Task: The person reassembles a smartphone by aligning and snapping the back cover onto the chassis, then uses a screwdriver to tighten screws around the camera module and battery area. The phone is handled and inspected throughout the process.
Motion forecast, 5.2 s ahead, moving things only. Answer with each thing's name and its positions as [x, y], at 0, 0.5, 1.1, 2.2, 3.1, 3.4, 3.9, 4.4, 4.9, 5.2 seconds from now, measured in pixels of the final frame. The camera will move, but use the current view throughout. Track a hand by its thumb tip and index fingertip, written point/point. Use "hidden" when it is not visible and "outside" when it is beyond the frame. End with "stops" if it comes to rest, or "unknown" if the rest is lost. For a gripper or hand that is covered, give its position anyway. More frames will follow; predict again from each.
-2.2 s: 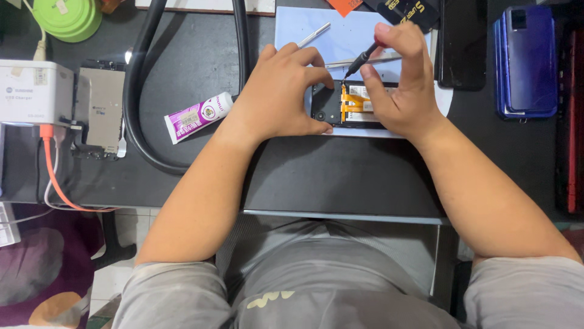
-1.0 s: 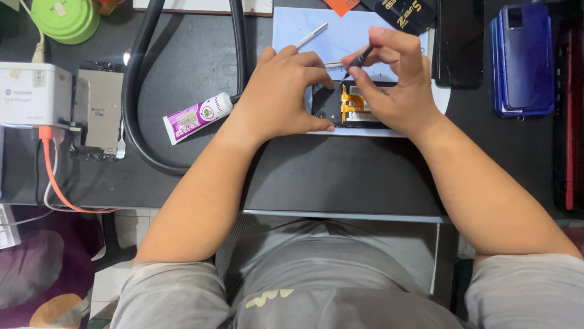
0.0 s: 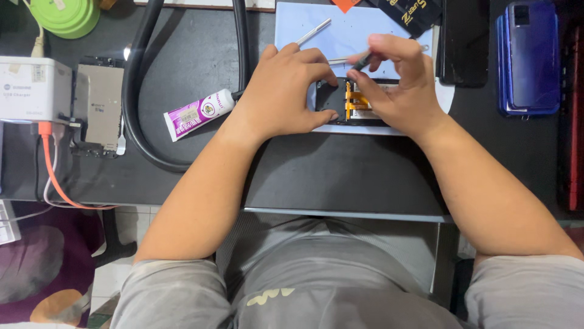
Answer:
black precision screwdriver with red cap: [363, 61] [383, 51] [398, 45] [406, 40] [411, 42] [412, 40] [403, 43] [388, 50] [402, 41] [405, 42]
left hand: [330, 119]/[328, 88] [338, 112]/[332, 81] [345, 86]/[338, 78] [347, 91]/[341, 80] [353, 87]/[344, 80] [354, 85]/[351, 78] [355, 91]/[342, 84] [354, 93]/[340, 85] [348, 85]/[352, 76] [354, 86]/[354, 77]
right hand: [352, 75]/[373, 44] [365, 67]/[407, 28] [376, 61]/[442, 18] [395, 51]/[460, 5] [393, 54]/[466, 15] [396, 52]/[468, 9] [387, 54]/[448, 8] [382, 57]/[418, 11] [394, 48]/[437, 11] [393, 50]/[444, 11]

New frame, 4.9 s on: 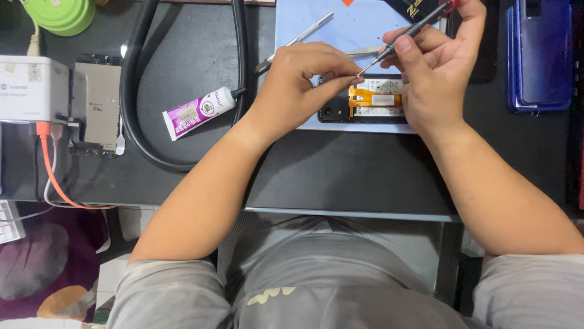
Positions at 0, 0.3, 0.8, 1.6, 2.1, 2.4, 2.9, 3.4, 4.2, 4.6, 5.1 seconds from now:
black precision screwdriver with red cap: [409, 33] [412, 34] [412, 34] [415, 32] [428, 28] [432, 30] [419, 41] [406, 57] [400, 44] [427, 28] [403, 37]
left hand: [352, 80]/[356, 70] [358, 81]/[358, 71] [357, 84]/[353, 72] [358, 80]/[351, 77] [349, 64]/[353, 55] [354, 79]/[344, 76] [355, 84]/[341, 81] [353, 102]/[345, 74] [332, 88]/[329, 82] [350, 70]/[342, 65] [345, 55]/[352, 48]
right hand: [400, 40]/[446, 1] [398, 43]/[453, 2] [401, 44]/[455, 0] [404, 41]/outside [415, 46]/outside [418, 49]/[488, 9] [397, 59]/[480, 15] [378, 67]/[455, 31] [377, 57]/[445, 17] [414, 54]/[496, 5] [416, 33]/[439, 9]

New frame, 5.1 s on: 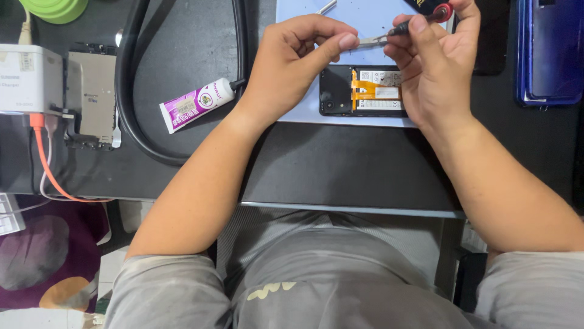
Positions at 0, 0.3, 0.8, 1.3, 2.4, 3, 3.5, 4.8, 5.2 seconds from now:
black precision screwdriver with red cap: [407, 27] [402, 29] [402, 29] [411, 24] [433, 25] [432, 28] [432, 33] [411, 21] [426, 19]
left hand: [347, 45]/[354, 37] [349, 40]/[358, 41] [351, 44]/[361, 48] [352, 48]/[357, 50] [352, 49]/[355, 53] [350, 49]/[355, 51] [353, 51]/[359, 52] [339, 69]/[335, 65] [346, 71]/[342, 63]
right hand: [421, 21]/outside [416, 23]/outside [404, 34]/outside [405, 33]/outside [412, 38]/[506, 10] [410, 41]/[510, 14] [401, 42]/[494, 18] [411, 43]/outside [404, 29]/outside

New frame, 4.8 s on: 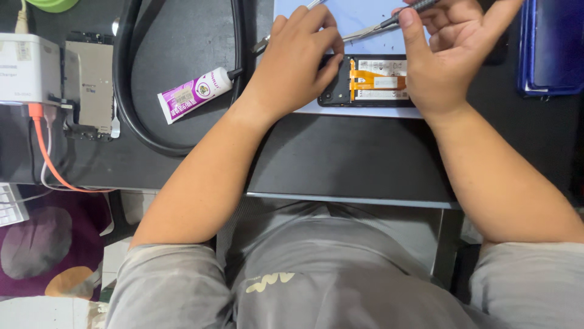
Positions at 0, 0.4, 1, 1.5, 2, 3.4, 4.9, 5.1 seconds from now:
black precision screwdriver with red cap: [411, 10] [426, 8] [401, 15] [395, 21] [397, 25] [394, 26] [367, 50] [367, 51]
opened black smartphone with orange flex cable: [369, 80] [375, 80] [379, 65] [374, 70] [375, 71] [373, 74] [378, 69] [378, 69]
left hand: [338, 60]/[333, 56] [344, 62]/[341, 54] [327, 68]/[325, 59] [326, 77]/[326, 69] [321, 95]/[320, 84] [319, 109]/[322, 99] [304, 117]/[325, 87] [304, 116]/[325, 88]
right hand: [410, 32]/outside [404, 18]/outside [380, 36]/outside [378, 40]/outside [380, 40]/outside [379, 41]/outside [353, 72]/[389, 17] [352, 74]/[388, 18]

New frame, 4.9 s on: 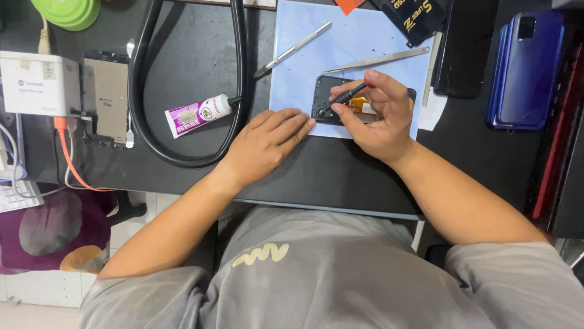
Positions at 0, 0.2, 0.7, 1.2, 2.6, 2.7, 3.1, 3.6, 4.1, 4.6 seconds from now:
black precision screwdriver with red cap: [349, 94] [348, 95] [343, 98] [330, 117] [331, 94] [326, 97] [329, 98] [324, 100] stops
opened black smartphone with orange flex cable: [362, 103] [361, 103] [361, 103] [364, 100] [360, 92] stops
left hand: [291, 143]/[311, 118] [291, 142]/[311, 119] [294, 142]/[312, 119] [295, 141]/[313, 119] [319, 118]/[324, 82] [320, 119]/[325, 82] [319, 118]/[325, 83] [318, 118]/[324, 85] [317, 118]/[320, 90] [318, 117]/[319, 91]
right hand: [337, 108]/[366, 73] [336, 109]/[365, 75] [331, 112]/[356, 82] [325, 122]/[336, 112] [320, 104]/[333, 82] [331, 99]/[335, 84] [328, 104]/[334, 89] [319, 109]/[328, 92] [315, 110]/[328, 90] [320, 108]/[325, 88]

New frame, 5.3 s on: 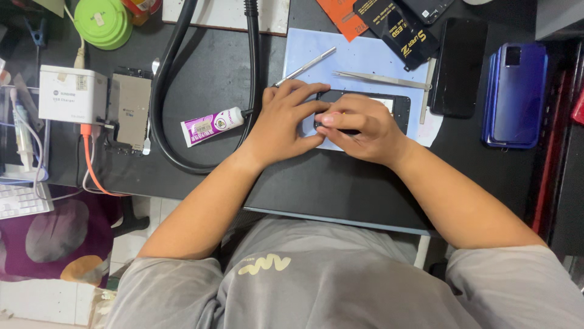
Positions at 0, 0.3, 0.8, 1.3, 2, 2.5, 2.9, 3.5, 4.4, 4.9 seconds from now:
black precision screwdriver with red cap: [325, 121] [325, 118] [361, 88] [361, 88] [363, 83] [363, 84] [362, 84] [361, 86] [359, 88] [356, 93]
left hand: [320, 139]/[327, 113] [321, 137]/[326, 111] [327, 130]/[323, 104] [326, 124]/[321, 120] [324, 119]/[320, 117] [323, 118]/[319, 116] [325, 122]/[324, 118] [322, 126]/[318, 122] [325, 126]/[323, 114] [324, 125]/[322, 120]
right hand: [318, 129]/[324, 115] [319, 127]/[326, 113] [354, 99]/[384, 58] [353, 99]/[383, 60] [353, 96]/[382, 59] [351, 97]/[380, 60] [351, 97]/[381, 60] [350, 99]/[379, 61] [353, 98]/[383, 58] [347, 105]/[372, 69]

